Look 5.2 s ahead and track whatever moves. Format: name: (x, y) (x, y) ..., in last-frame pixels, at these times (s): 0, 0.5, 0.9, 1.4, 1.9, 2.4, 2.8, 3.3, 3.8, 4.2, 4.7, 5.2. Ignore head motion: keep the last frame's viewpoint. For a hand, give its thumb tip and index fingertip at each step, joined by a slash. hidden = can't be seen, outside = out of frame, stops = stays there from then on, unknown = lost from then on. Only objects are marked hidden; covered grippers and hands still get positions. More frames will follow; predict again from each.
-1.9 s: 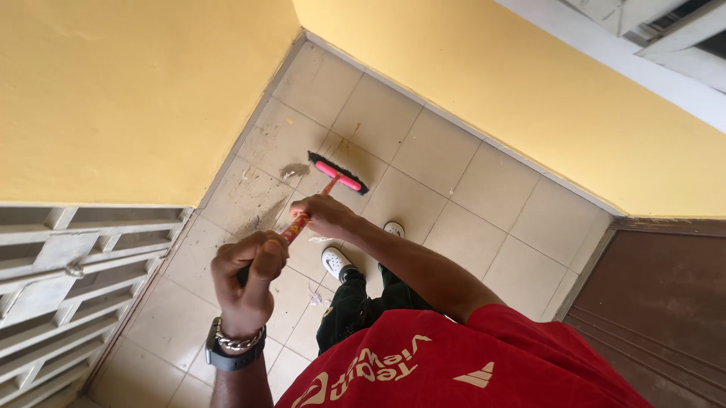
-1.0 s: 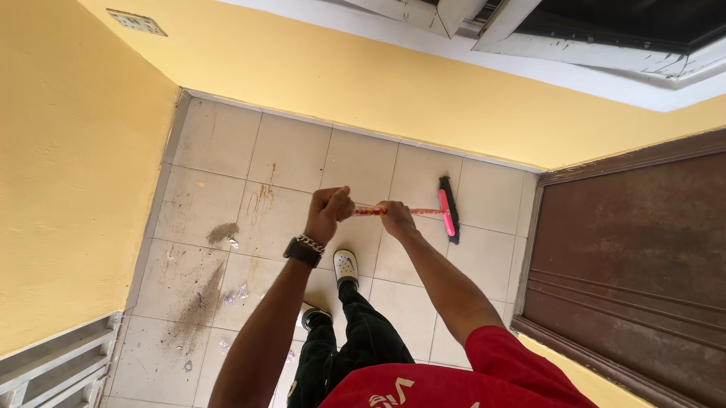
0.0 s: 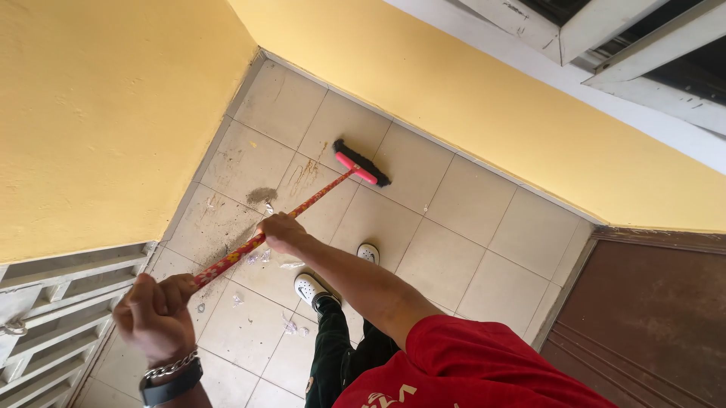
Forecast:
broom with pink head and patterned red handle: (309, 203) (287, 250) (349, 236) (275, 227) (202, 271) (74, 350) (157, 293) (124, 332) outside (95, 316) (28, 393) outside
left hand: (150, 280)/(155, 316) (136, 365)/(153, 406) (256, 286)/(255, 311) (284, 275)/(261, 280) (140, 298)/(147, 320) (12, 395)/outside (106, 339)/(127, 350) (15, 379)/(31, 401) outside outside outside outside
right hand: (273, 235)/(259, 233) (259, 280)/(258, 282) (314, 250)/(318, 234) (313, 229)/(323, 217) (232, 250)/(243, 251) (126, 317)/(143, 311) (223, 263)/(227, 261) (169, 302)/(176, 299) (80, 355)/(93, 352) (152, 284)/(163, 282) (98, 349)/(107, 347) (44, 361)/(63, 344)

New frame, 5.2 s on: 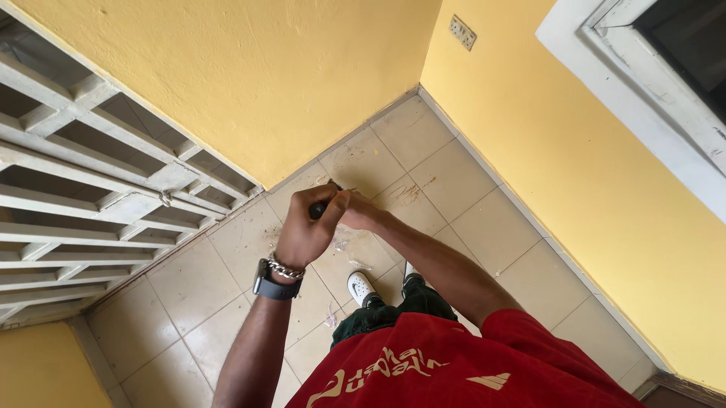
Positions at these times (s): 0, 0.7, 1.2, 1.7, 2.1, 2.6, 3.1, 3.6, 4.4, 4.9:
broom with pink head and patterned red handle: (319, 210) (418, 158) (360, 196) (440, 131) (387, 190) (318, 244) (394, 156) (448, 86) (440, 90) (384, 124)
left hand: (344, 196)/(337, 213) (402, 151)/(403, 166) (362, 168)/(365, 190) (446, 131)/(440, 151) (375, 189)/(379, 209) (307, 240)/(311, 266) (404, 164)/(397, 185) (527, 65)/(504, 86) (428, 83)/(426, 108) (407, 110)/(402, 133)
right hand: (321, 210)/(324, 207) (387, 178)/(392, 180) (345, 206)/(351, 210) (415, 158)/(420, 161) (385, 198)/(386, 199) (319, 248)/(321, 250) (364, 192)/(366, 194) (434, 121)/(448, 128) (412, 127)/(410, 131) (366, 170)/(364, 171)

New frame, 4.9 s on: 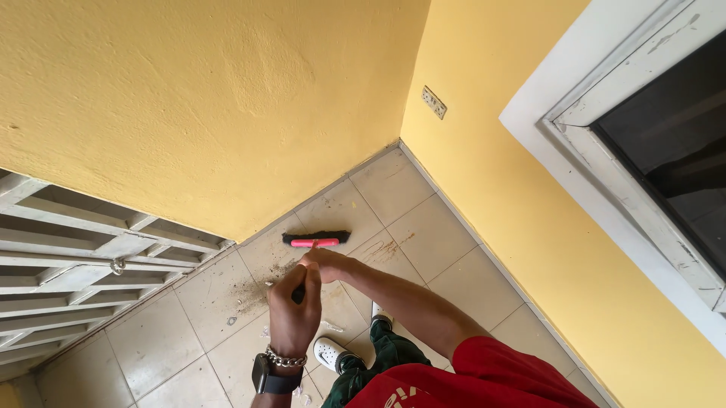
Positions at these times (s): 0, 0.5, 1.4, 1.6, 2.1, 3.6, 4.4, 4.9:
broom with pink head and patterned red handle: (314, 245) (376, 222) (384, 164) (370, 162) (350, 162) (382, 153) (399, 162) (399, 188)
left hand: (314, 267)/(308, 291) (375, 262)/(359, 280) (308, 134)/(308, 154) (286, 144)/(285, 163) (265, 161)/(267, 180) (323, 151)/(325, 173) (326, 118)/(331, 140) (381, 138)/(377, 161)
right hand: (306, 275)/(305, 275) (362, 252)/(357, 250) (355, 172)/(354, 173) (342, 176)/(341, 178) (329, 181)/(328, 182) (358, 174)/(354, 176) (367, 174)/(366, 173) (400, 202)/(397, 201)

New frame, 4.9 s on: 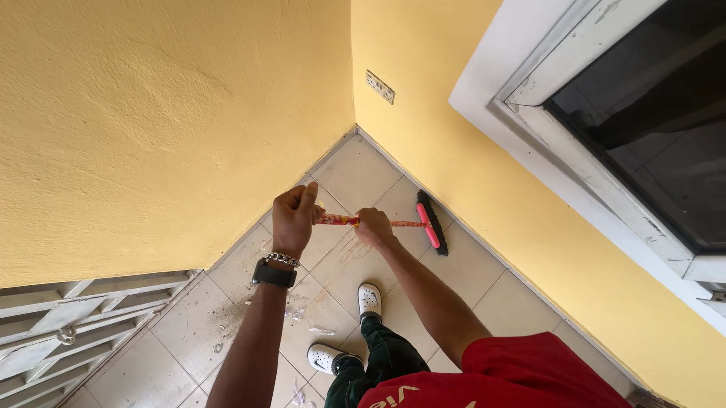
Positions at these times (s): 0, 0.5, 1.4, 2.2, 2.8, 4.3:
broom with pink head and patterned red handle: (352, 221) (363, 198) (324, 206) (238, 369) (217, 390) outside
left hand: (313, 183)/(313, 211) (270, 196)/(281, 223) (225, 264)/(249, 284) outside outside outside
right hand: (360, 226)/(358, 224) (335, 212)/(331, 211) (307, 234)/(298, 235) (248, 397)/(240, 406) (239, 354)/(248, 350) (312, 377)/(300, 336)

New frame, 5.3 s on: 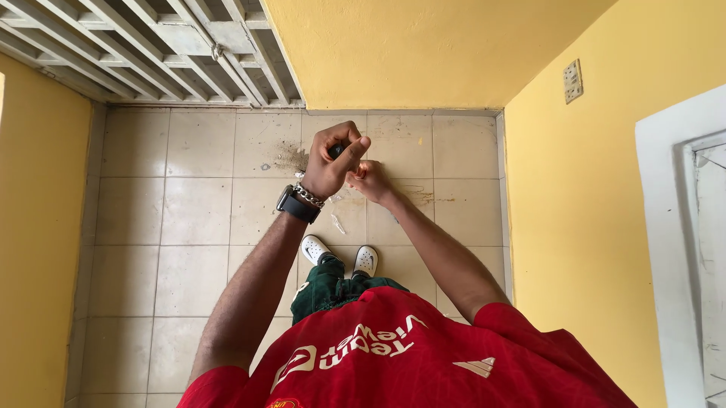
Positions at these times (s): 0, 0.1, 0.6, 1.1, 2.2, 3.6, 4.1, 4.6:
broom with pink head and patterned red handle: (355, 172) (354, 176) (335, 198) (198, 247) (116, 296) (159, 245) (200, 206) (237, 193)
left hand: (365, 143)/(355, 157) (360, 152)/(350, 165) (318, 178)/(309, 197) (108, 249)/(111, 273) outside/(2, 346) (70, 250)/(79, 275) (129, 216)/(133, 231) (178, 200)/(184, 218)
right hand: (346, 176)/(353, 182) (347, 182)/(361, 187) (348, 202)/(345, 199) (237, 241)/(237, 240) (165, 285)/(173, 286) (201, 246)/(205, 246) (239, 205)/(245, 209) (271, 190)/(274, 191)

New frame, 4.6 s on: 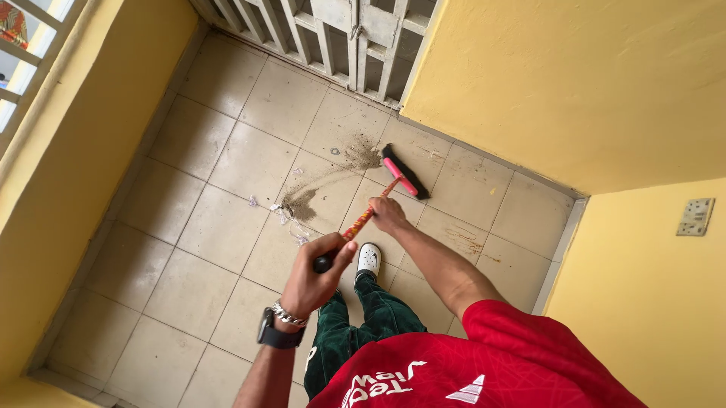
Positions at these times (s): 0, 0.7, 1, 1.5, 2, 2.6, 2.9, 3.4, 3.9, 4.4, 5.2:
broom with pink head and patterned red handle: (364, 219) (296, 258) (338, 257) (328, 297) (204, 304) (256, 339) (202, 326) (171, 336) (223, 305) (131, 315) (164, 314)
left hand: (356, 246)/(347, 260) (273, 326)/(269, 335) (297, 303)/(294, 307) (283, 323)/(269, 331) (120, 352)/(112, 371) (191, 386)/(179, 393) (106, 371)/(100, 390) outside (136, 351)/(133, 365) (24, 392)/(24, 407) (58, 361)/(50, 383)
right hand: (373, 209)/(376, 211) (310, 236)/(317, 243) (358, 242)/(358, 245) (348, 285)/(350, 284) (237, 282)/(240, 279) (285, 317)/(288, 315) (234, 304)/(239, 307) (211, 295)/(217, 300) (265, 283)/(263, 283) (178, 288)/(180, 290) (206, 290)/(207, 293)

